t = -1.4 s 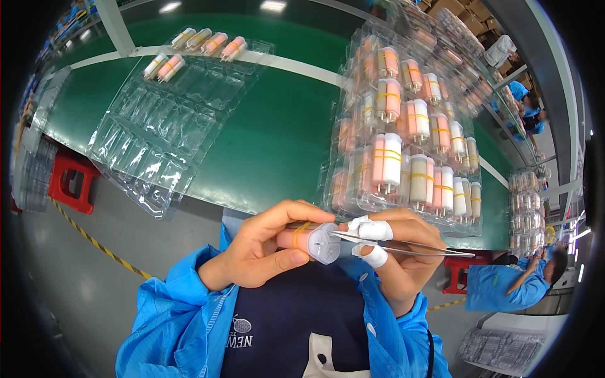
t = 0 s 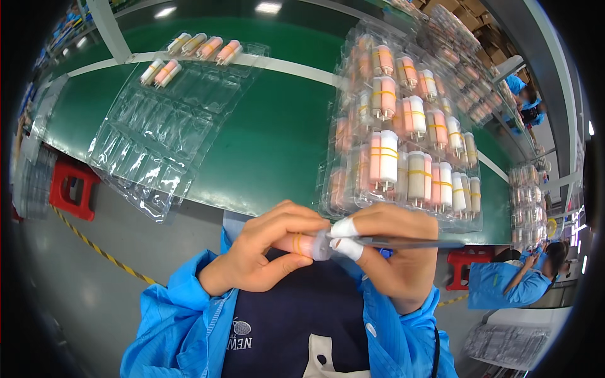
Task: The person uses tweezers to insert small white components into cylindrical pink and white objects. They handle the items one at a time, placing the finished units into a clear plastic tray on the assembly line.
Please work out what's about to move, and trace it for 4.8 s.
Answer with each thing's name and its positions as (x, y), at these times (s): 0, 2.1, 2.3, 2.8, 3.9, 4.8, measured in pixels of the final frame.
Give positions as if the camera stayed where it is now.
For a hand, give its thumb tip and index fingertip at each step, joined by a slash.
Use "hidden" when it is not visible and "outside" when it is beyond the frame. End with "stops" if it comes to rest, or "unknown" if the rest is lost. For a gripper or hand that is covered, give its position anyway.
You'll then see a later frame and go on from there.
metal tweezers with white tips: (397, 243) (392, 236) (387, 234) (384, 251) (383, 245) (385, 239)
banded bundle of pink, white and grey cylinders: (305, 244) (308, 225) (301, 221) (292, 213) (296, 231) (298, 232)
left hand: (311, 265)/(325, 224) (305, 237)/(321, 203) (301, 235)/(310, 195) (305, 235)/(298, 185) (311, 243)/(307, 204) (299, 241)/(314, 208)
right hand: (349, 247)/(348, 228) (340, 235)/(341, 220) (337, 236)/(340, 217) (332, 255)/(341, 228) (332, 243)/(341, 220) (334, 234)/(333, 219)

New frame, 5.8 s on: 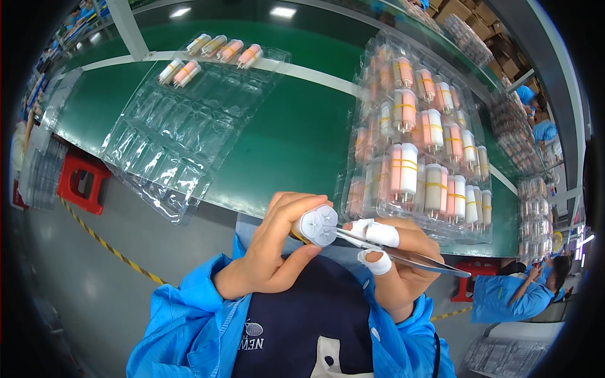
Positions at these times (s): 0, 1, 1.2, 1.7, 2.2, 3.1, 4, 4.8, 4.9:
banded bundle of pink, white and grey cylinders: (313, 226) (318, 225) (318, 224) (319, 223) (319, 224) (322, 231) (320, 236) stops
left hand: (319, 248)/(318, 200) (321, 238)/(325, 200) (322, 237)/(324, 200) (321, 238)/(329, 198) (322, 237)/(326, 198) (317, 242)/(333, 205) (323, 255)/(333, 208) stops
right hand: (357, 252)/(367, 225) (347, 244)/(355, 223) stops

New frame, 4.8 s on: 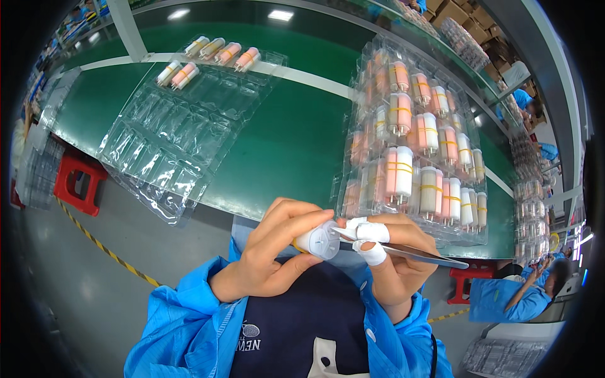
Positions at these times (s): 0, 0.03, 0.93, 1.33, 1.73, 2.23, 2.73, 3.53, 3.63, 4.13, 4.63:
metal tweezers with white tips: (401, 251) (401, 251) (398, 250) (398, 252) (398, 249) (429, 260) (410, 266) (503, 267) (491, 261) (468, 245) (468, 245)
banded bundle of pink, white and grey cylinders: (316, 239) (316, 239) (315, 237) (315, 239) (317, 237) (294, 218) (297, 211) (361, 129) (416, 116) (467, 100) (463, 110)
left hand: (321, 255)/(326, 213) (321, 256)/(326, 213) (321, 256)/(324, 210) (320, 257)/(327, 213) (314, 252)/(330, 215) (299, 244)/(306, 187) (288, 230)/(312, 184) (367, 140)/(332, 79) (420, 134)/(385, 71) (470, 119)/(460, 91) (461, 119)/(454, 95)
right hand: (358, 243)/(364, 226) (358, 243)/(364, 226) (353, 242)/(360, 224) (354, 241)/(358, 226) (351, 239)/(351, 228) (380, 260)/(393, 234) (357, 272)/(371, 241) (504, 263)/(505, 246) (495, 255)/(492, 242) (470, 233)/(466, 229) (468, 236)/(465, 231)

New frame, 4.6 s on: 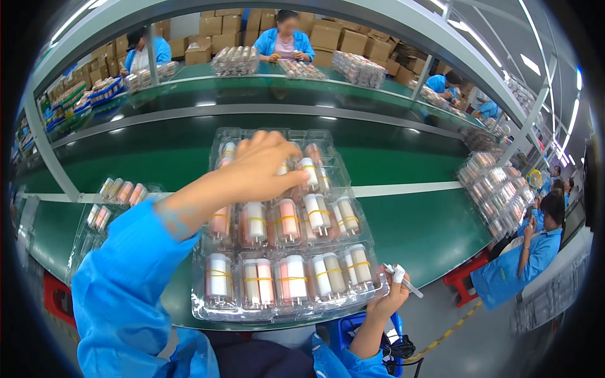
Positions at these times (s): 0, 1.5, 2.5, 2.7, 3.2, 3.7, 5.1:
metal tweezers with white tips: (404, 281) (385, 348) (229, 324) (228, 319) (255, 340) (234, 332) (237, 325)
banded bundle of pink, white and grey cylinders: (103, 217) (103, 217) (107, 212) (97, 201) (173, 317) (184, 325) (187, 322)
left hand: (300, 181)/(292, 157) (174, 301)/(171, 274) (111, 214)/(102, 209) (101, 207)/(94, 198) (189, 331)/(182, 300) (202, 339)/(198, 310) (203, 336)/(201, 308)
right hand: (399, 273)/(395, 268) (383, 365)/(381, 344) (209, 330)/(205, 318) (209, 322)/(207, 312) (228, 342)/(229, 324) (214, 337)/(211, 319) (218, 328)/(214, 316)

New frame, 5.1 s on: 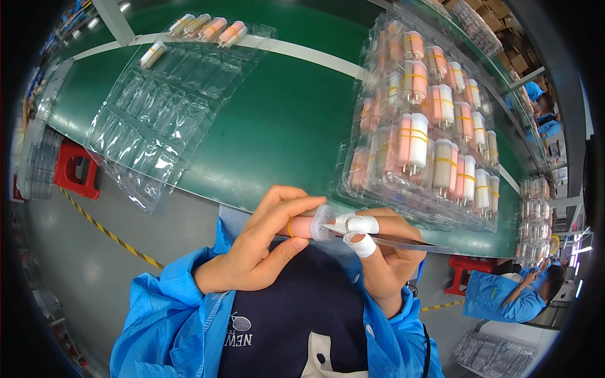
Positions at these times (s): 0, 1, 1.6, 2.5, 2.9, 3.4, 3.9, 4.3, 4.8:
metal tweezers with white tips: (388, 240) (393, 239) (390, 242) (393, 241) (417, 248) (387, 240) (378, 234) stops
banded bundle of pink, white and grey cylinders: (308, 224) (305, 231) (305, 231) (304, 232) (295, 218) (300, 220) (299, 215) stops
right hand: (348, 238)/(352, 220) (352, 236)/(361, 216) (344, 237)/(351, 215) (343, 233)/(340, 221) (358, 248)/(368, 219) (342, 239)/(351, 212) (337, 233)/(344, 213) stops

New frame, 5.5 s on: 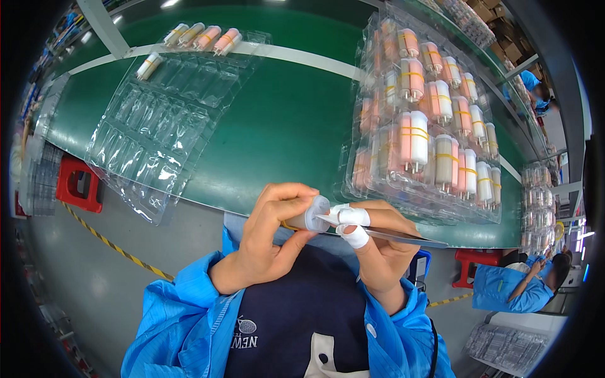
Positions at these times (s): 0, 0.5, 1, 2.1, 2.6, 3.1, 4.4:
metal tweezers with white tips: (383, 232) (390, 228) (394, 230) (394, 232) (392, 230) (392, 228) (390, 211)
banded bundle of pink, white and grey cylinders: (306, 214) (310, 222) (306, 223) (305, 227) (303, 228) (303, 227) (301, 213)
left hand: (313, 232)/(308, 203) (310, 236)/(316, 214) (314, 245)/(307, 204) (307, 252)/(309, 203) (306, 252)/(308, 205) (308, 250)/(306, 205) (302, 238)/(309, 192)
right hand: (340, 230)/(344, 213) (341, 230)/(338, 219) (350, 233)/(354, 213) (350, 230)/(355, 209) (351, 228)/(355, 210) (352, 226)/(356, 208) (350, 209)/(348, 191)

